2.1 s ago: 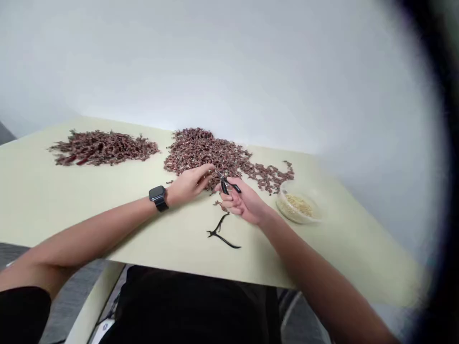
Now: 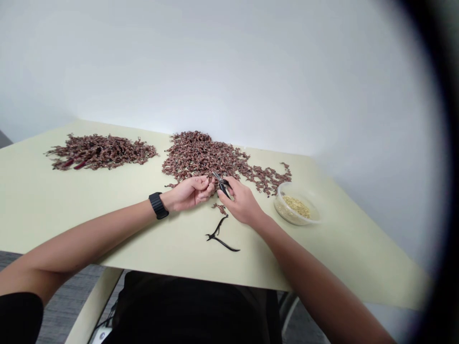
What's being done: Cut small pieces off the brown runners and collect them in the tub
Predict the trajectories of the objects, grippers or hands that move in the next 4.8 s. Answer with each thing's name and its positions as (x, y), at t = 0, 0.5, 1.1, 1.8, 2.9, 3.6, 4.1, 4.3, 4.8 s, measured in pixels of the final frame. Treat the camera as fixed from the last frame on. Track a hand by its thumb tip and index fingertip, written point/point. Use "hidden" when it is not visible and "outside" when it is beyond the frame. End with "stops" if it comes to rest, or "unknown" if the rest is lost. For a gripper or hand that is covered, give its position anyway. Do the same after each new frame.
left hand: (211, 186)/(209, 188) (210, 175)/(214, 180) (209, 182)/(212, 173) (211, 180)/(217, 184) (211, 180)/(211, 176) (211, 180)/(211, 177) (208, 180)/(209, 174) (212, 181)/(208, 177) (211, 180)/(211, 180)
right hand: (221, 192)/(221, 186) (222, 191)/(221, 185) (218, 188)/(215, 196) (221, 192)/(220, 188) (220, 189)/(222, 191) (220, 192)/(220, 191) (219, 186)/(215, 196) (218, 189)/(220, 192) (220, 193)/(219, 189)

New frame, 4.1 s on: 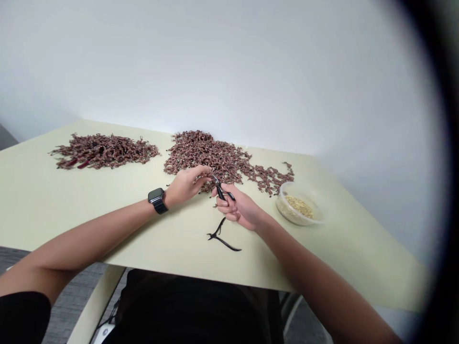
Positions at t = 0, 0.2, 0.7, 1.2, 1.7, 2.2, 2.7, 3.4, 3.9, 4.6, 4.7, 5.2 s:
black-handled pliers: (220, 189) (222, 184) (223, 186) (217, 183) (224, 185) (224, 186) (218, 191) (224, 186) (223, 186) (219, 185) (219, 185) (231, 179)
left hand: (210, 180)/(211, 174) (214, 181)/(210, 177) (213, 180)/(213, 179) (212, 180)/(210, 175) (212, 179)/(210, 177) (214, 180)/(213, 180) (210, 180)/(211, 175) (213, 179)/(213, 179) (213, 179)/(213, 180) (214, 181)/(211, 177) (214, 181)/(211, 177) (158, 145)/(152, 137)
right hand: (221, 185)/(217, 196) (220, 189)/(222, 192) (222, 193)/(221, 188) (219, 189)/(218, 196) (221, 190)/(223, 191) (223, 193)/(221, 189) (219, 187)/(215, 196) (222, 192)/(221, 188) (223, 192)/(221, 189) (219, 190)/(220, 196) (219, 191)/(220, 196) (228, 183)/(229, 188)

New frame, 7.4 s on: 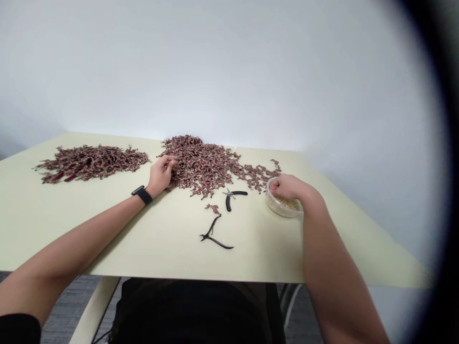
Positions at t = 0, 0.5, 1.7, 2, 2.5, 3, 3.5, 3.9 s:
small brown beaded piece: (172, 164) (173, 163) (209, 194) (210, 194) (210, 193) (205, 188) (207, 190) (208, 186)
left hand: (173, 161)/(176, 163) (175, 161)/(174, 161) (207, 195)/(211, 195) (208, 197)/(212, 196) (209, 196)/(211, 195) (209, 191)/(210, 188) (210, 193)/(207, 191) (207, 187)/(208, 191)

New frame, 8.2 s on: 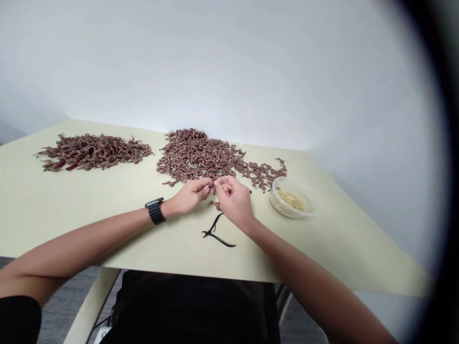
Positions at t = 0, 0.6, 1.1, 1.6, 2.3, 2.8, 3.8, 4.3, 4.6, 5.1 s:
left hand: (212, 188)/(208, 195) (215, 185)/(213, 198) (214, 190)/(209, 195) (215, 188)/(214, 197) (213, 192)/(208, 195) (217, 191)/(212, 198) (218, 196)/(210, 202) (216, 199)/(209, 200) (214, 197)/(209, 200) (217, 193)/(210, 199)
right hand: (218, 184)/(217, 186) (220, 186)/(218, 188) (214, 184)/(215, 188) (218, 184)/(218, 187) (215, 185)/(218, 190) (218, 185)/(219, 191) (218, 188)/(222, 196) (216, 191)/(222, 196) (217, 189)/(221, 196) (217, 187)/(219, 192)

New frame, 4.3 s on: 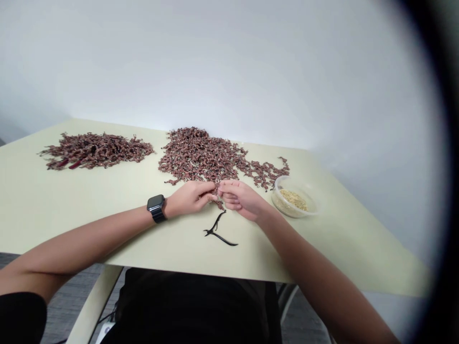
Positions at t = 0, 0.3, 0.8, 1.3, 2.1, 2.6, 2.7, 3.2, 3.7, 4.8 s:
right hand: (218, 190)/(224, 194) (219, 188)/(223, 195) (219, 185)/(221, 190) (218, 187)/(223, 192) (219, 186)/(221, 185) (219, 184)/(220, 190) stops

